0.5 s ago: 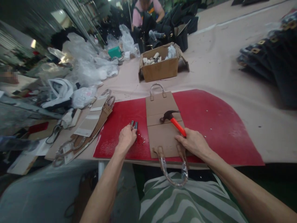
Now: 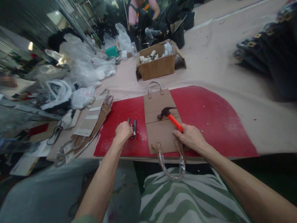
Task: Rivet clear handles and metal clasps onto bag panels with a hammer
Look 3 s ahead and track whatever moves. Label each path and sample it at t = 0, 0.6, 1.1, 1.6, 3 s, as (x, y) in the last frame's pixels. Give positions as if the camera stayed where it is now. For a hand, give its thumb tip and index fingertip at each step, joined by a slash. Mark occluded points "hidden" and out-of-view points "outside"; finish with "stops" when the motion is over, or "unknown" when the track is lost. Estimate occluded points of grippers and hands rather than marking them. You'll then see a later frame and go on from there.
claw hammer with orange and black handle: (177, 125) (178, 125) (178, 126) (178, 126) (202, 155)
thin round metal punch: hidden (162, 136) (162, 138) (165, 142) hidden
left hand: (131, 129)/(130, 130) (164, 137)/(160, 132) (163, 136)/(161, 136) (167, 143)/(169, 142) (167, 145)/(172, 143)
right hand: (175, 131)/(180, 132) (176, 132)/(180, 132) (177, 131)/(180, 132) (177, 132)/(180, 132) (207, 158)/(215, 165)

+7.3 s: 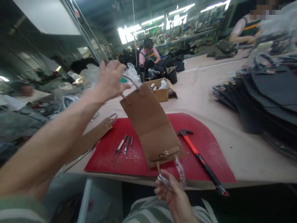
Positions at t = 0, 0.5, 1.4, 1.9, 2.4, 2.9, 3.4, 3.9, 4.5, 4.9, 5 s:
tan bag panel with handles: (151, 127) (157, 136) (156, 136) (156, 137) (156, 140) (158, 141) (157, 139) (158, 138) (156, 139) stops
two-pronged metal punch: (121, 144) (121, 144) (120, 142) (116, 141) (141, 149) (142, 148) (139, 147) (132, 149) (133, 148) (136, 148) (136, 148)
left hand: (130, 85)/(124, 73) (148, 152)/(147, 145) (120, 146)/(117, 147) (121, 145)/(120, 146) (147, 154)/(148, 153) (147, 153)/(148, 153) (145, 151)/(146, 151) (139, 152)/(141, 151) (140, 153)/(142, 151) stops
right hand: (171, 174)/(162, 171) (167, 176)/(160, 175) (163, 178)/(158, 184) (165, 181)/(161, 182) (170, 196)/(164, 178) (157, 173)/(151, 178) (151, 166)/(149, 169) (149, 170)/(147, 172) (148, 167)/(146, 168) (147, 168)/(147, 173) (147, 167)/(149, 177)

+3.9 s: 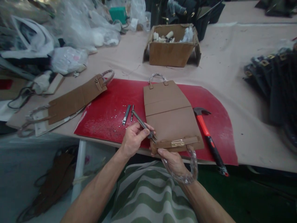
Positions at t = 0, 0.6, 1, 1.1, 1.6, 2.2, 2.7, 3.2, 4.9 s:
tan bag panel with handles: (170, 114) (168, 114) (168, 115) (167, 116) (165, 116) (164, 116) (162, 113) stops
two-pronged metal punch: (143, 125) (143, 124) (147, 124) (146, 124) (145, 128) (146, 132) (149, 129) (155, 137) (156, 136)
left hand: (150, 129)/(151, 128) (151, 129)/(152, 128) (152, 132)/(154, 130) (152, 130)/(153, 129) (151, 134)/(152, 132) (150, 138)/(154, 135) (152, 135)/(155, 133) (155, 140)/(158, 137) (155, 141)/(159, 138)
right hand: (158, 149)/(154, 149) (157, 146)/(153, 144) (156, 146)/(153, 150) (156, 145)/(156, 154) (161, 152)/(157, 162) (158, 149)/(155, 161) (162, 146)/(156, 148) (165, 158)/(160, 159) unknown

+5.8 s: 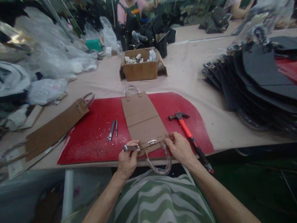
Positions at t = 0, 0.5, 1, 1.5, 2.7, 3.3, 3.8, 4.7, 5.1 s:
claw hammer with orange and black handle: (189, 135) (189, 135) (189, 135) (189, 135) (189, 135) (189, 135) (189, 135) (243, 117) (224, 140)
two-pronged metal punch: (132, 148) (121, 142) (143, 127) (142, 127) (145, 128) (150, 131) (155, 137) (159, 137) (159, 138)
left hand: (137, 149)/(139, 146) (130, 144)/(131, 140) (151, 132)/(152, 130) (149, 134)/(151, 132) (151, 134)/(153, 132) (154, 138)/(157, 135) (157, 142)/(159, 141) (158, 143)/(161, 143) (158, 144)/(161, 143)
right hand: (168, 138)/(169, 137) (158, 139)/(160, 140) (157, 142)/(156, 143) (156, 142)/(154, 141) (158, 149)/(159, 149) (158, 149)/(158, 148) (172, 146)/(173, 150) (215, 137)/(213, 147) (208, 158)/(216, 166)

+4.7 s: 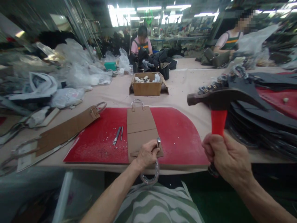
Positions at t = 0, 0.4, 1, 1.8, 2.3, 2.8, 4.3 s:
claw hammer with orange and black handle: (218, 127) (207, 144) (183, 138) (187, 143) stops
two-pronged metal punch: (159, 142) (159, 143) (158, 143) (108, 132) (107, 136) stops
left hand: (157, 149)/(160, 149) (157, 150)/(160, 149) (157, 149)/(159, 148) (109, 136)/(106, 138) (134, 156)/(136, 155) (130, 160)/(136, 157) (119, 137)/(115, 138)
right hand: (199, 140)/(200, 149) (194, 154)/(201, 162) (178, 142)/(178, 140) (155, 151)/(154, 152) (154, 154)/(153, 153) (156, 156)/(153, 157) (158, 154)/(151, 149)

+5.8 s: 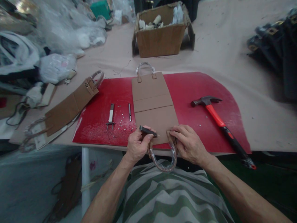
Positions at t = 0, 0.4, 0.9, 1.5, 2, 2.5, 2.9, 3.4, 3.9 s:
claw hammer with orange and black handle: (221, 125) (221, 125) (221, 125) (221, 125) (221, 125) (221, 122) (223, 136) (219, 143) (196, 154)
flat dark metal punch: (148, 131) (150, 134) (151, 135) (153, 136) (153, 133) (154, 132) (154, 133) (156, 134) hidden
left hand: (151, 134)/(151, 130) (152, 136)/(154, 131) (154, 137)/(156, 133) (154, 138)/(157, 133) (156, 136)/(157, 132) (155, 136)/(157, 131) (156, 138)/(158, 133) stops
right hand: (177, 140)/(169, 135) (178, 140)/(169, 134) (178, 140)/(170, 135) (178, 140)/(170, 135) (182, 139)/(173, 134) (218, 125)/(219, 118) (213, 126)/(217, 128) (235, 168)/(237, 178) (210, 161)/(215, 169)

